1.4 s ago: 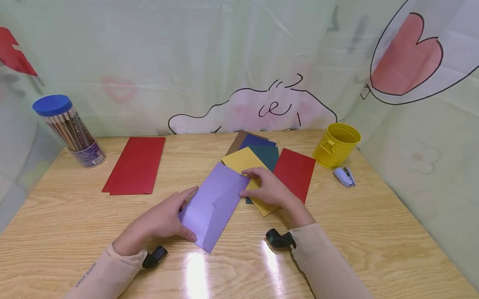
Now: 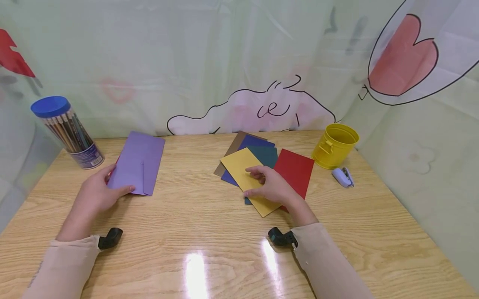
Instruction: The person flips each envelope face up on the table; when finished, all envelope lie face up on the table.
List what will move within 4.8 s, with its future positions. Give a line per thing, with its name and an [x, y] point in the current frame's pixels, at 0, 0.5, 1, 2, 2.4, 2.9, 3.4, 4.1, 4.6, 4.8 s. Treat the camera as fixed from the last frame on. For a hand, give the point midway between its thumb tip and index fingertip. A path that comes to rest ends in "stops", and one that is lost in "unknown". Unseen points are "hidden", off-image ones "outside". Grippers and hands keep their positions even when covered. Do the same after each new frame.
yellow envelope: [251, 181] [246, 185] [244, 185] [235, 189] [226, 196] [219, 202] [220, 204] [220, 206] [220, 198] [220, 201]
left hand: [136, 174] [163, 178] [193, 186] [214, 204] [214, 207] [216, 220] [218, 223] [218, 221] stops
right hand: [256, 181] [251, 182] [258, 178] [249, 191] [242, 199] [241, 187] [251, 180] [251, 182] [251, 174] [251, 177]

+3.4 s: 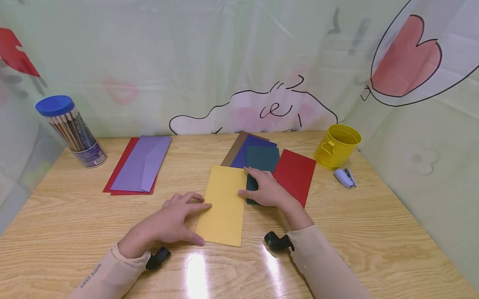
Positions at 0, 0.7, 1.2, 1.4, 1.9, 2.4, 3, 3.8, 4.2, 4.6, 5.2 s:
yellow envelope: [222, 203] [222, 205] [222, 198] [222, 201] [222, 201] [220, 201] [218, 200] [207, 178] [211, 172] [215, 180] [215, 191]
left hand: [220, 222] [221, 221] [222, 218] [222, 218] [221, 217] [218, 214] [217, 214] [206, 186] [202, 185] [205, 192] [208, 211]

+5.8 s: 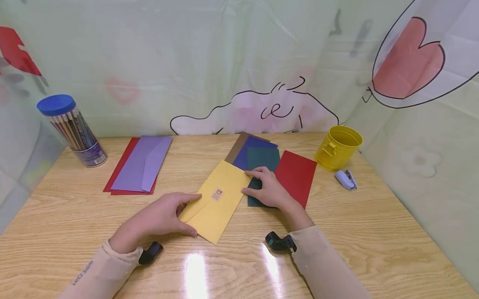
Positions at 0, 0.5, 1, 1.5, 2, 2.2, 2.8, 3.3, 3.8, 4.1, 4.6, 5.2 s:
yellow envelope: [216, 200] [215, 201] [215, 202] [215, 200] [194, 177] [176, 167] [143, 161] [146, 166] stops
red envelope: [294, 179] [294, 179] [294, 179] [294, 179] [294, 179] [294, 179] [294, 179] [294, 179] [294, 179] [294, 179] [290, 183] [287, 185]
left hand: [212, 214] [212, 216] [212, 217] [212, 214] [194, 190] [177, 179] [143, 172] [151, 179] [181, 184] [202, 196] [214, 209] [216, 210]
right hand: [255, 181] [255, 181] [255, 181] [255, 181] [256, 178] [256, 178] [256, 179] [257, 178] [267, 175] [274, 179] [289, 178] [295, 182]

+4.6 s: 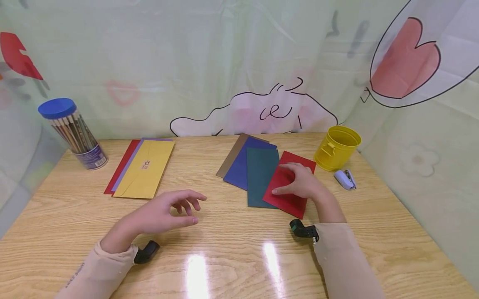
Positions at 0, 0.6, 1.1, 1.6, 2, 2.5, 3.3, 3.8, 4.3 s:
red envelope: [288, 183] [285, 185] [245, 200] [235, 204] [235, 204] [227, 208] [227, 210] stops
left hand: [214, 210] [216, 211] [217, 212] [217, 217] [218, 218] [219, 221] [221, 225] [223, 227] [223, 231]
right hand: [288, 178] [294, 182] [261, 196] [261, 187] [270, 189] [263, 192] [266, 183] [262, 188] [261, 189]

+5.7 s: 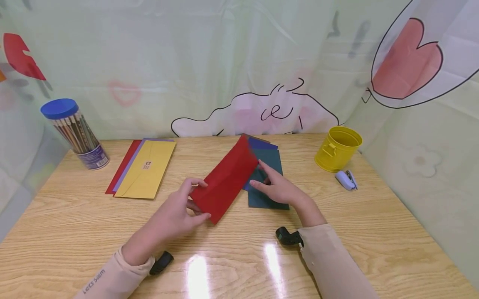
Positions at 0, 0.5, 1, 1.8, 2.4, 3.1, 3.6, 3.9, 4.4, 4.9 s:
red envelope: [225, 180] [226, 191] [225, 197] [224, 200] [218, 193] [167, 162] [148, 166] stops
dark green envelope: [269, 168] [269, 168] [269, 168] [269, 168] [269, 168] [269, 168] [269, 168] [269, 168] [264, 178] [256, 184]
left hand: [220, 202] [223, 208] [222, 216] [219, 212] [219, 207] [170, 174] [149, 179] [155, 181] [177, 185] [171, 187]
right hand: [266, 171] [267, 176] [265, 180] [264, 184] [263, 182] [265, 182] [270, 177] [278, 175] [279, 179] [270, 185]

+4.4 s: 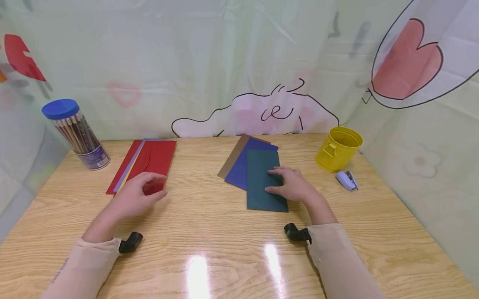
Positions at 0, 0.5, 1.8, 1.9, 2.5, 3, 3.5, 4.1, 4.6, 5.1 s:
dark green envelope: [265, 179] [257, 184] [224, 205] [224, 205] [224, 206] [222, 208] [222, 208] [221, 208] [223, 206] [226, 196]
left hand: [177, 186] [172, 188] [174, 190] [177, 190] [214, 210] [223, 224] [225, 226] [223, 229] [221, 231] [223, 221]
right hand: [279, 180] [271, 186] [244, 200] [245, 197] [253, 189] stops

